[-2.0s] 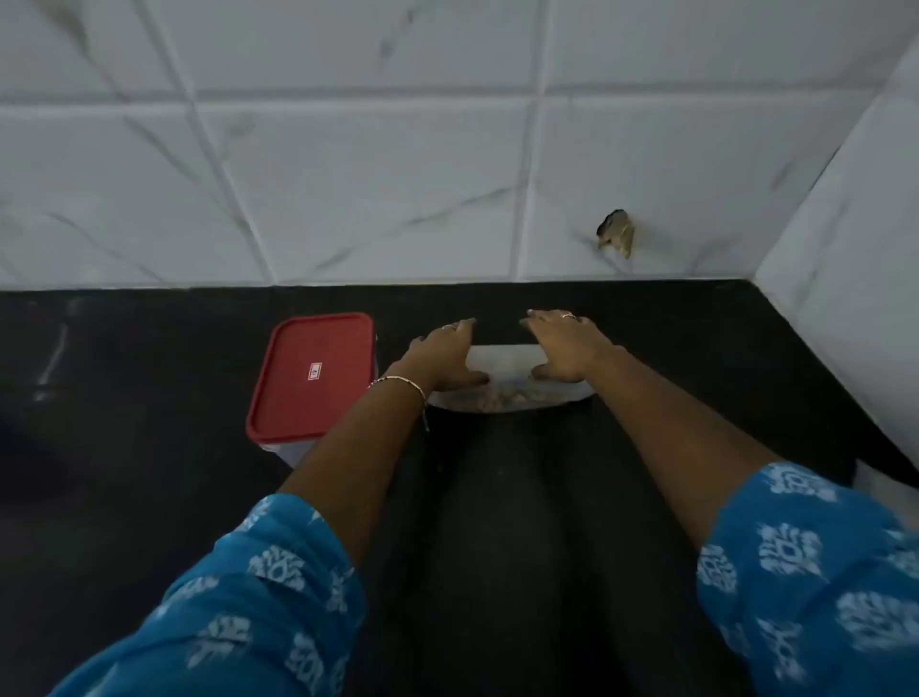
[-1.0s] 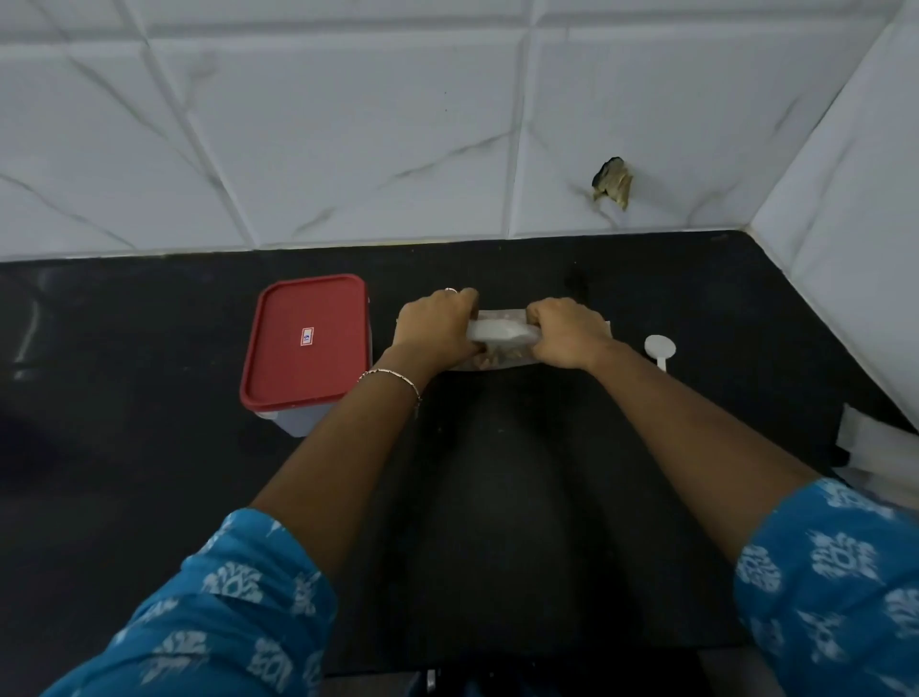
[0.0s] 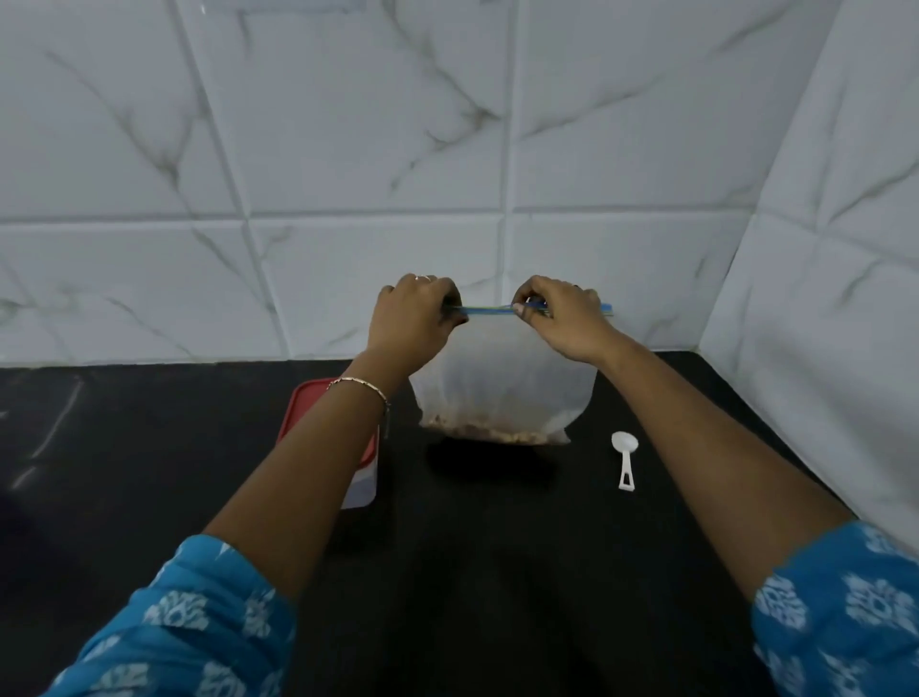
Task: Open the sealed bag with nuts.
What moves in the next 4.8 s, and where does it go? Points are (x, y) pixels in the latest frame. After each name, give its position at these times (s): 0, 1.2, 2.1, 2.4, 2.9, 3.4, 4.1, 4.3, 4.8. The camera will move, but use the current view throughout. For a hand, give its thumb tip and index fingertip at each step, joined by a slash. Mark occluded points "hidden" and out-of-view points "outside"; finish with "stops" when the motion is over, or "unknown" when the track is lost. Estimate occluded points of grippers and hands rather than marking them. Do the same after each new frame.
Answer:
large zip bag of nuts: (500, 377) (507, 427) (511, 449) (509, 466) (512, 456) (512, 466) (514, 463) (515, 464) (505, 421)
left hand: (462, 310)/(448, 303) (456, 380)/(460, 318) (428, 422)/(443, 418) (427, 445)/(439, 436) (463, 388)/(463, 427) (438, 416)/(456, 415) (445, 446)/(441, 401) (435, 431)/(434, 406) (421, 394)/(428, 367)
right hand: (517, 301)/(517, 304) (568, 395)/(561, 381) (588, 431)/(578, 424) (585, 453)/(580, 433) (574, 417)/(556, 429) (572, 435)/(544, 428) (584, 446)/(581, 436) (588, 438)/(583, 424) (579, 381)/(581, 357)

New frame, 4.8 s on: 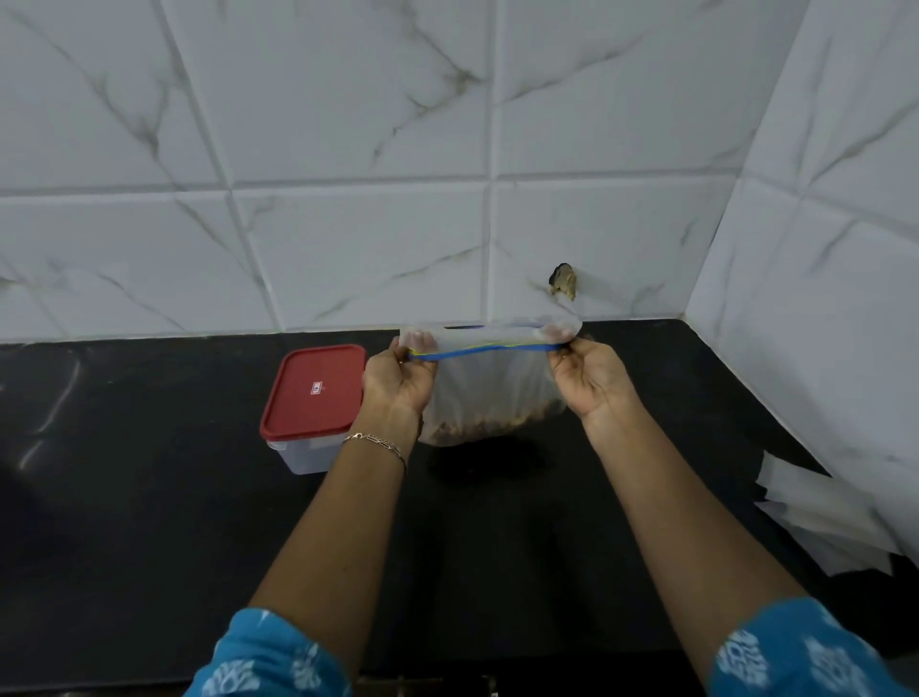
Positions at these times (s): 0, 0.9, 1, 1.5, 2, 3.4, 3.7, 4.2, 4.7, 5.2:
large zip bag of nuts: (485, 381) (496, 435) (495, 441) (494, 431) (491, 439) (482, 440) (490, 438) (494, 444) (492, 458) (491, 456)
left hand: (405, 358)/(411, 331) (468, 403)/(434, 384) (466, 426)/(436, 390) (429, 412)/(450, 403) (421, 405)/(432, 406) (421, 440)/(417, 458) (417, 449)/(417, 439) (429, 433)/(422, 411) (416, 444)/(436, 438) (445, 423)/(436, 411)
right hand: (558, 342)/(560, 319) (523, 431)/(552, 423) (524, 439)/(552, 430) (554, 404)/(540, 398) (557, 410)/(555, 400) (542, 446)/(542, 441) (566, 454)/(563, 438) (556, 434)/(545, 431) (563, 431)/(547, 441) (549, 432)/(539, 414)

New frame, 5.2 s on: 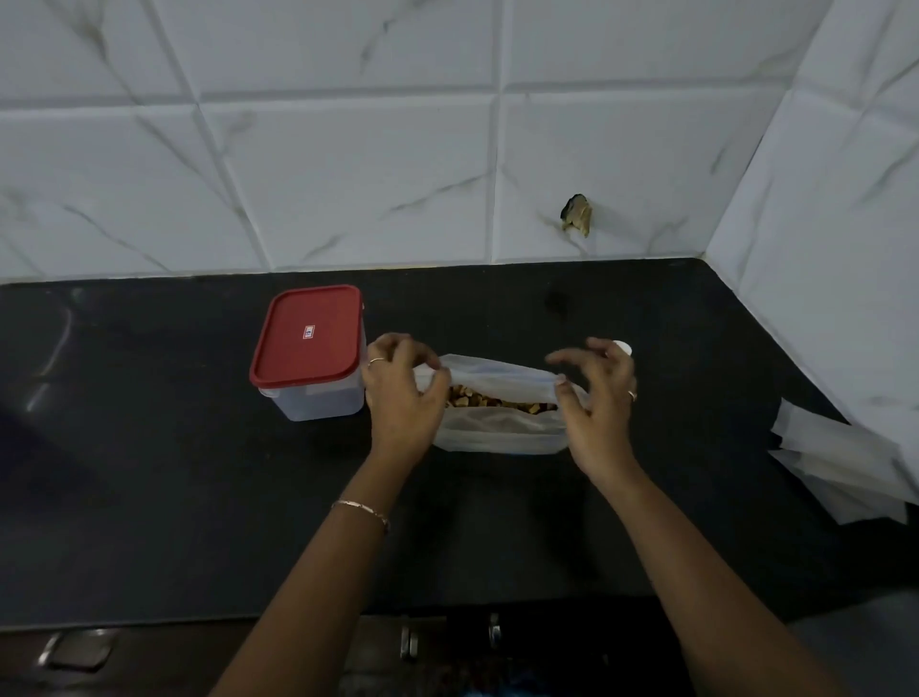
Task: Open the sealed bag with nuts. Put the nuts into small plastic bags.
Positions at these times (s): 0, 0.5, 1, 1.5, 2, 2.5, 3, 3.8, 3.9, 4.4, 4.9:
large zip bag of nuts: (497, 405) (491, 388) stops
small clear plastic bag: (846, 450) (846, 450) (846, 450) (846, 450) (846, 450) (848, 439) (856, 443) (894, 415) (888, 388) (640, 347) (479, 384)
left hand: (447, 369)/(436, 357) (447, 403)/(439, 347) (462, 431)/(454, 360) (537, 375)/(538, 369) (684, 475)/(687, 446) (660, 448)/(664, 424) (662, 454)/(657, 416) (671, 455)/(665, 420) (679, 443)/(679, 422) (598, 345)/(603, 340) (462, 377)/(462, 373)
right hand: (558, 379)/(549, 360) (536, 420)/(543, 350) (534, 431)/(551, 361) (620, 397)/(617, 380) (789, 468)/(842, 443) (797, 446)/(823, 460) (790, 469)/(797, 451) (843, 433)/(851, 421) (855, 418)/(856, 416) (675, 372)/(672, 375) (528, 401)/(525, 406)

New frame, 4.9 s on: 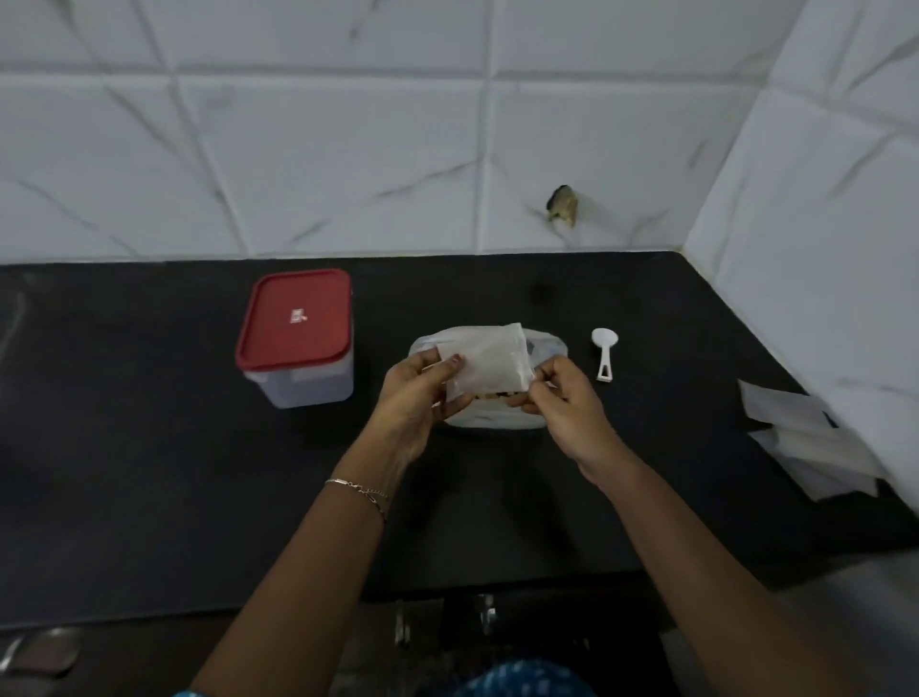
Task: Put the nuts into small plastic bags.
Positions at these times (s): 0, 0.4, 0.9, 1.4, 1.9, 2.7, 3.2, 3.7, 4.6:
small clear plastic bag: (482, 361) (443, 428) (432, 474) (448, 481) (455, 483) (450, 501) (455, 513) (460, 501) (471, 475)
left hand: (462, 357)/(461, 353) (427, 416)/(419, 399) (448, 461)/(447, 445) (451, 464)/(448, 457) (448, 465)/(447, 462) (431, 459)/(427, 460) (443, 476)/(437, 480) (489, 488)/(458, 417) (504, 465)/(462, 416)
right hand: (527, 381)/(525, 385) (479, 414)/(476, 406) (461, 455)/(453, 450) (457, 468)/(452, 465) (462, 464)/(459, 460) (480, 471)/(463, 474) (480, 468)/(472, 457) (476, 476)/(458, 448) (626, 421)/(623, 407)

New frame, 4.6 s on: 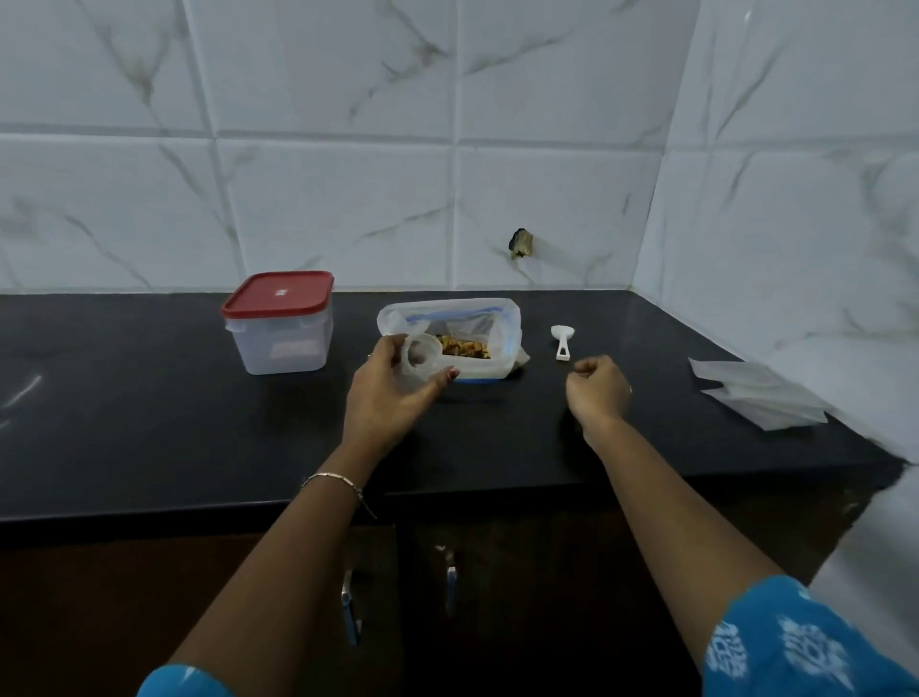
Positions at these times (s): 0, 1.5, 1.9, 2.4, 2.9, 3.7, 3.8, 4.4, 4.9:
small clear plastic bag: (419, 362) (380, 351) (383, 345) (394, 356) stops
white plastic measuring spoon: (563, 339) (471, 324) (475, 331) (470, 340) (464, 349) (444, 360) (445, 358) (447, 342) (435, 329)
left hand: (455, 373)/(418, 341) (410, 353)/(375, 328) (402, 346)/(383, 323) (415, 358)/(395, 333) (419, 361)/(404, 335) (423, 360)/(415, 331) (420, 355)/(412, 330) (416, 357)/(400, 330) (425, 361)/(403, 337)
right hand: (579, 374)/(576, 365) (499, 319)/(490, 312) (491, 335)/(486, 331) (493, 338)/(487, 333) (481, 343)/(470, 339) (449, 363)/(441, 356) (452, 359)/(443, 358) (473, 342)/(463, 343) (464, 330)/(453, 330)

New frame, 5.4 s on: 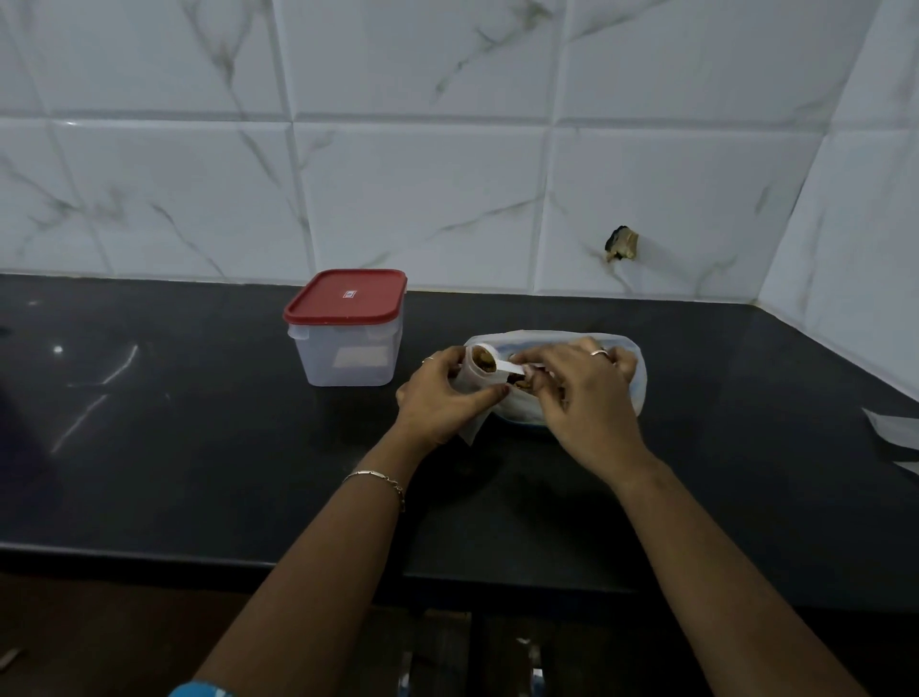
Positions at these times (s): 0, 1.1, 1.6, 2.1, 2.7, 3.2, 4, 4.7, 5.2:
white plastic measuring spoon: (497, 364) (568, 337) (553, 358) (539, 352) (536, 381) (545, 389) (555, 372) (501, 368) (485, 366)
left hand: (510, 385)/(483, 354) (511, 386)/(482, 344) (515, 406)/(481, 365) (493, 397)/(478, 360) (496, 396)/(482, 360) (502, 402)/(491, 363) (508, 410)/(492, 368) (505, 402)/(487, 362) (502, 398)/(482, 359)
right hand: (531, 371)/(511, 360) (606, 341)/(589, 330) (592, 369)/(581, 367) (571, 356)/(546, 350) (562, 379)/(544, 381) (557, 388)/(546, 390) (590, 374)/(575, 382) (536, 362)/(523, 384) (514, 350)/(509, 346)

